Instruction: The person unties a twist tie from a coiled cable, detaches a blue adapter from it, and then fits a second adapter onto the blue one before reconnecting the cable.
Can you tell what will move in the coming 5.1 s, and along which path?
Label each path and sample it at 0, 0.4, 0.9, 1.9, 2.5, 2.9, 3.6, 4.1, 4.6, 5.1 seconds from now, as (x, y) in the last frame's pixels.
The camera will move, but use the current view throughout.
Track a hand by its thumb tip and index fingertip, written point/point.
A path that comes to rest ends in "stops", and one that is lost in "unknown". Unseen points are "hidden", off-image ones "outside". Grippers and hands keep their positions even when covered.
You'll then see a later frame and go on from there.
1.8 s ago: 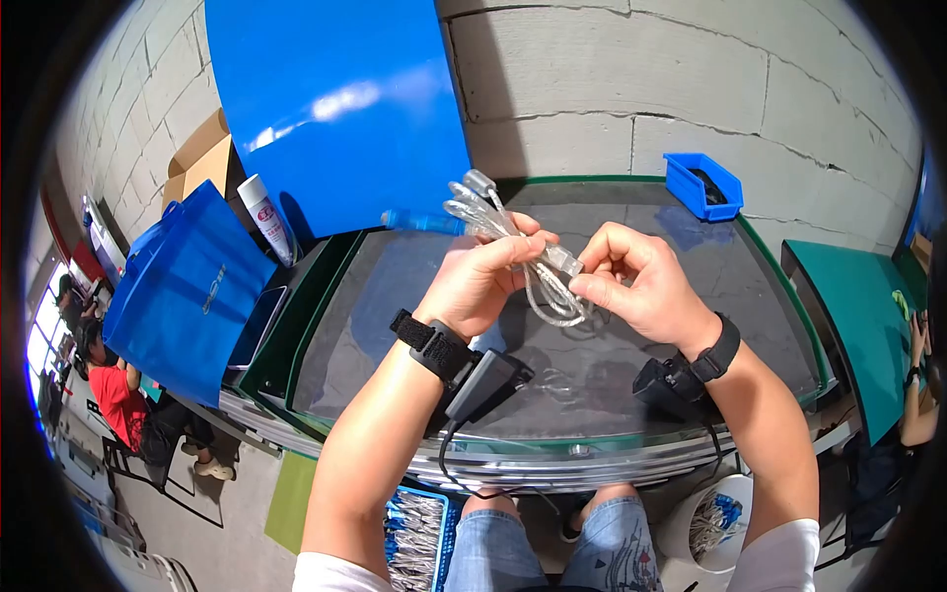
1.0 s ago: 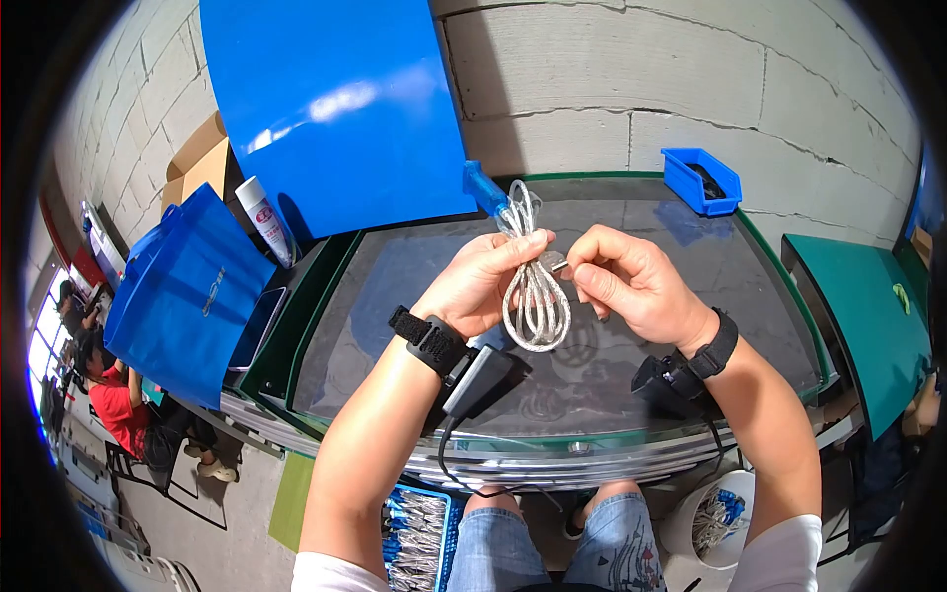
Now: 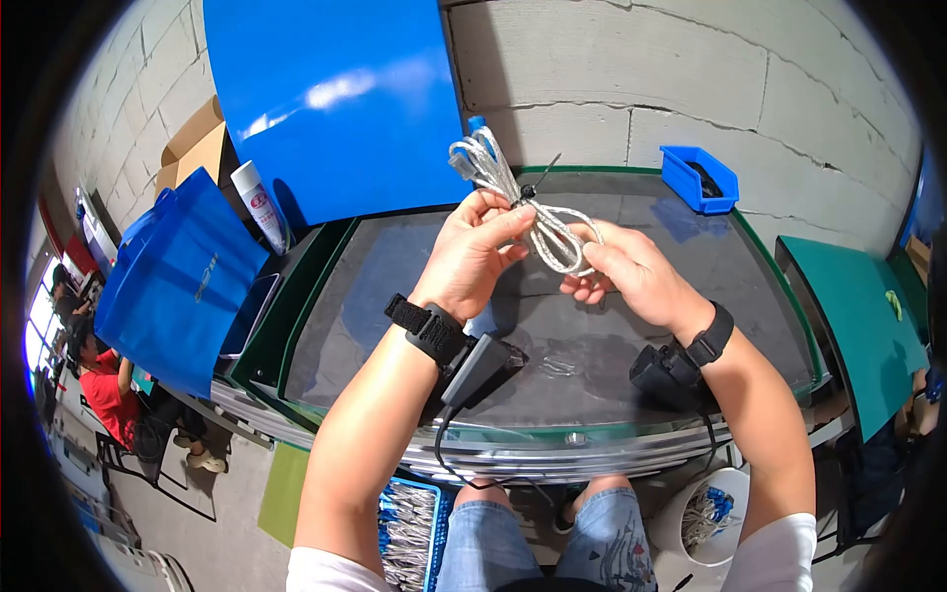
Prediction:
coiled silver cable with blue plug: (525, 204) (557, 228) (840, 461) hidden hidden hidden hidden hidden hidden hidden
coiled silver cable with blue plug: hidden hidden hidden hidden hidden (318, 518) (585, 279) (613, 193) (568, 224) (592, 233)
small black adapter with green terminal block: hidden hidden hidden hidden hidden (285, 508) (321, 200) (532, 190) (531, 219) (536, 224)
left hand: (527, 209)/(515, 201) (556, 248)/(558, 239) (531, 233)/(544, 226) (330, 512)/(333, 513) (385, 579)/(389, 590) (338, 523)/(330, 516) (587, 310)/(607, 288) (523, 162)/(543, 181) (525, 188)/(547, 213) (519, 194)/(560, 199)
right hand: (587, 238)/(563, 246) (601, 252)/(594, 248) (833, 504)/(822, 485) (660, 512)/(656, 503) (557, 529)/(557, 522) (567, 531)/(552, 521) (678, 458)/(717, 230) (633, 210)/(629, 190) (572, 248)/(565, 217) (595, 258)/(585, 232)

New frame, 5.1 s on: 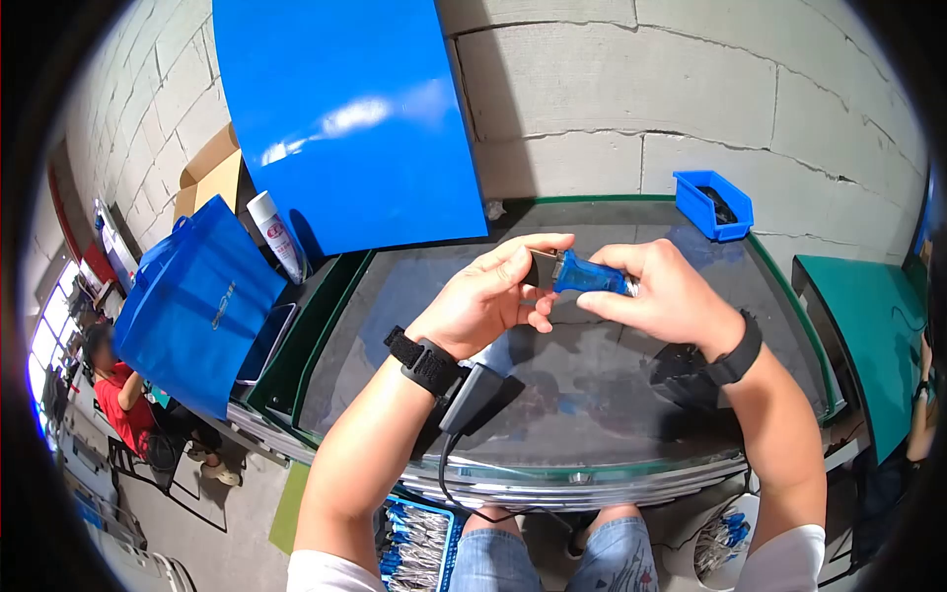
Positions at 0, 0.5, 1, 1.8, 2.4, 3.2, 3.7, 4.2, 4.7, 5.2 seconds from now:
coiled silver cable with blue plug: (598, 277) (608, 308) (581, 292) (597, 306) (599, 311) (603, 314) (589, 293) (595, 291) (583, 291) (605, 272)
small black adapter with green terminal block: (542, 269) (544, 277) (540, 282) (570, 320) (569, 327) (580, 336) (553, 281) (553, 279) (547, 284) (524, 260)
left hand: (522, 241)/(566, 243) (519, 241)/(571, 250) (517, 260)/(549, 243) (543, 321)/(570, 276) (545, 331)/(577, 273) (556, 339)/(587, 289) (551, 283)/(556, 254) (558, 290)/(560, 257) (545, 269)/(553, 262) (513, 238)/(533, 232)
right hand: (601, 301)/(591, 275) (603, 275)/(580, 321) (581, 315)/(576, 299) (571, 339)/(552, 304) (578, 338)/(552, 303) (571, 352)/(563, 326) (570, 314)/(584, 273) (582, 304)/(595, 279) (574, 311)/(591, 286) (586, 290)/(607, 276)

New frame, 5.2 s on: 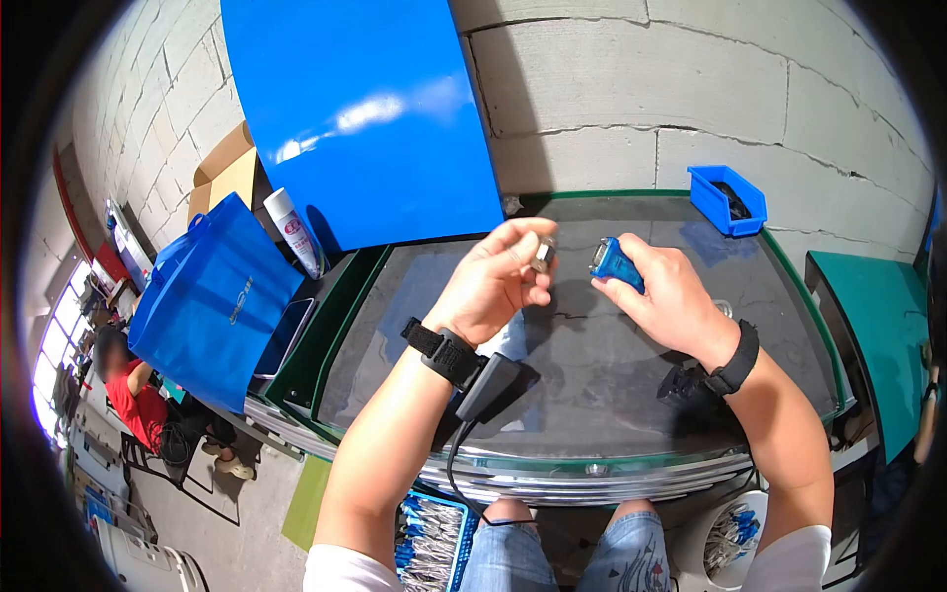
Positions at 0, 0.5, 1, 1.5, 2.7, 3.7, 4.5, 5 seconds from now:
coiled silver cable with blue plug: (621, 266) (607, 285) (619, 302) (617, 308) (604, 293) (604, 296) (592, 282) (588, 304)
small black adapter with green terminal block: (543, 255) (559, 278) (572, 296) (573, 297) (563, 277) (569, 286) (517, 235) (502, 233)
left hand: (532, 234)/(552, 228) (546, 256)/(571, 250) (556, 290)/(582, 268) (564, 294)/(587, 271) (570, 292)/(565, 253) (579, 303)/(578, 268) (527, 227)/(542, 210) (522, 227)/(545, 241)
right hand: (604, 285)/(624, 270) (595, 306)/(593, 283) (594, 326)/(600, 317) (596, 325)/(598, 322) (596, 310)/(603, 286) (605, 314)/(611, 288) (599, 292)/(601, 285) (593, 314)/(582, 324)

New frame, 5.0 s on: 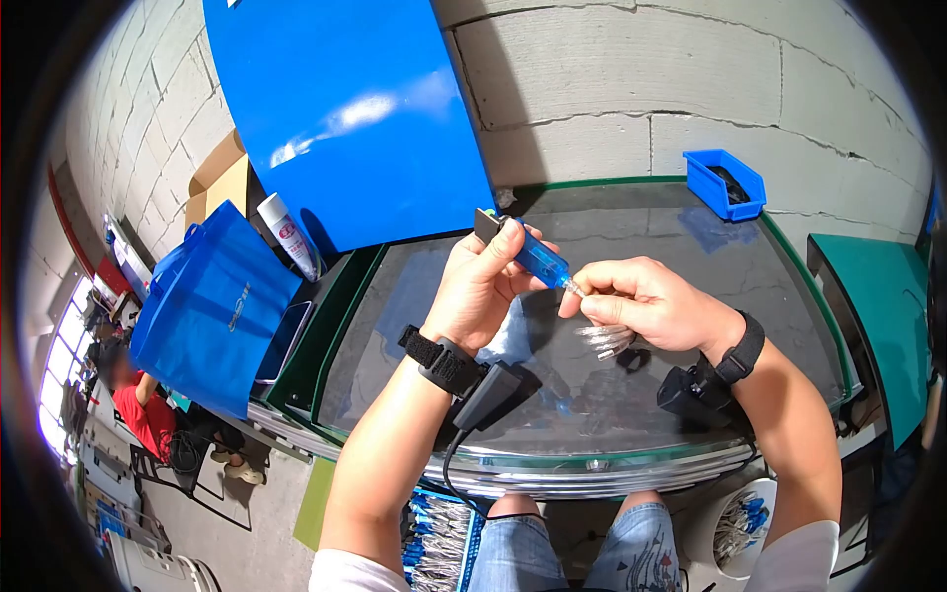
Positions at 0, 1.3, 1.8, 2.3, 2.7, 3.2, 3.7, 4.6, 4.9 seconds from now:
coiled silver cable with blue plug: (580, 296) (552, 269) (554, 243) (544, 249) (537, 252) (516, 240) (520, 249) stops
small black adapter with green terminal block: (488, 226) (454, 183) (418, 249) (400, 268) (378, 274) (383, 305) (409, 309) (413, 301) (414, 299)
left hand: (508, 220)/(534, 233) (497, 219)/(498, 190) (536, 241)/(540, 218) (543, 245)/(552, 222) (515, 223)/(536, 208) (524, 228)/(520, 209) (545, 254)/(527, 221) (524, 247)/(523, 221) (535, 245)/(533, 220)
right hand: (585, 307)/(574, 317) (591, 290)/(572, 294) (589, 286)/(582, 247) (579, 297)/(585, 244) (586, 286)/(572, 277) (588, 285)/(597, 264) (601, 263)/(592, 241) (584, 292)/(581, 282) (586, 298)/(590, 291)

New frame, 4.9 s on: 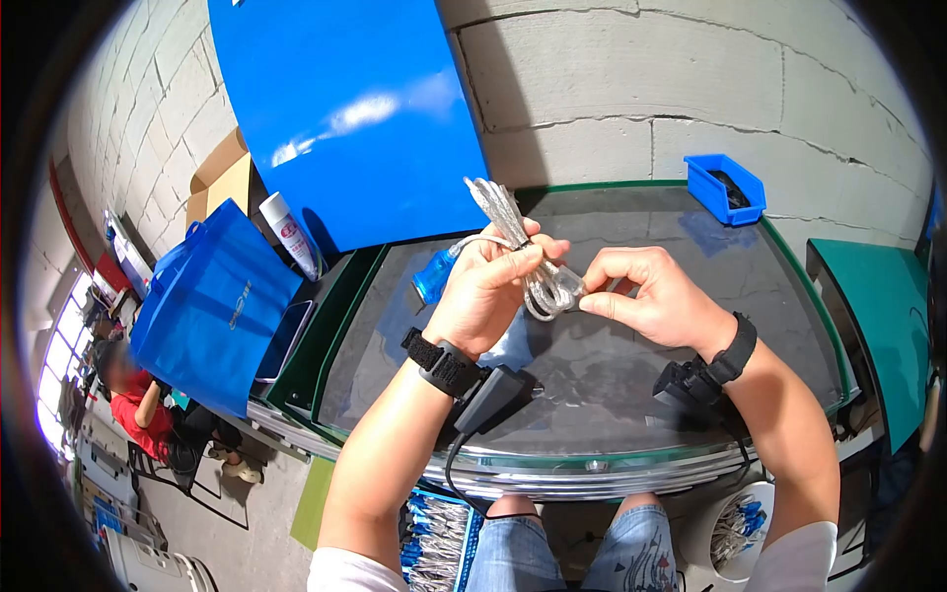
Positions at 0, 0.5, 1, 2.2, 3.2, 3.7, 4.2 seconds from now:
coiled silver cable with blue plug: (521, 252) (560, 276) (553, 275) (549, 284) (563, 273) (609, 281) (878, 434)
small black adapter with green terminal block: (417, 300) hidden hidden hidden hidden hidden (797, 393)
left hand: (537, 248)/(536, 223) (571, 301)/(596, 282) (579, 295)/(584, 276) (567, 278)/(573, 288) (573, 264)/(588, 242) (547, 244)/(584, 285) (539, 259)/(548, 274)
right hand: (587, 301)/(591, 294) (604, 257)/(589, 212) (606, 247)/(603, 231) (607, 257)/(601, 256) (573, 290)/(571, 265) (616, 286)/(613, 285) (884, 457)/(874, 431)

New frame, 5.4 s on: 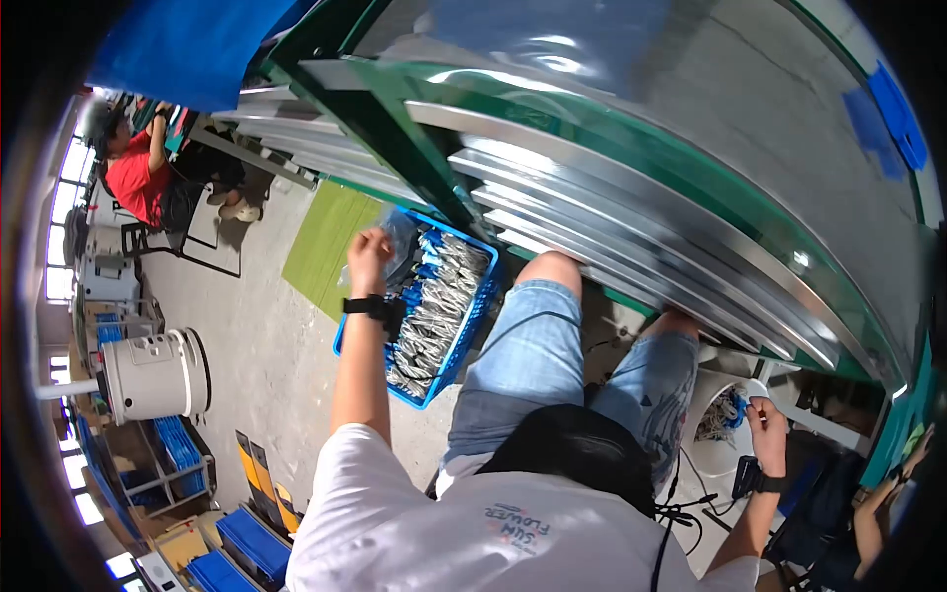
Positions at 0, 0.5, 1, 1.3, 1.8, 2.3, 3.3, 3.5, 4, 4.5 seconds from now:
left hand: (378, 228)/(382, 233) (466, 264)/(465, 258) (430, 274)/(438, 280) (381, 234)/(381, 214) unknown
right hand: (754, 408)/(756, 406) (725, 409)/(728, 401) (723, 407)/(728, 389) (743, 403)/(748, 375) unknown

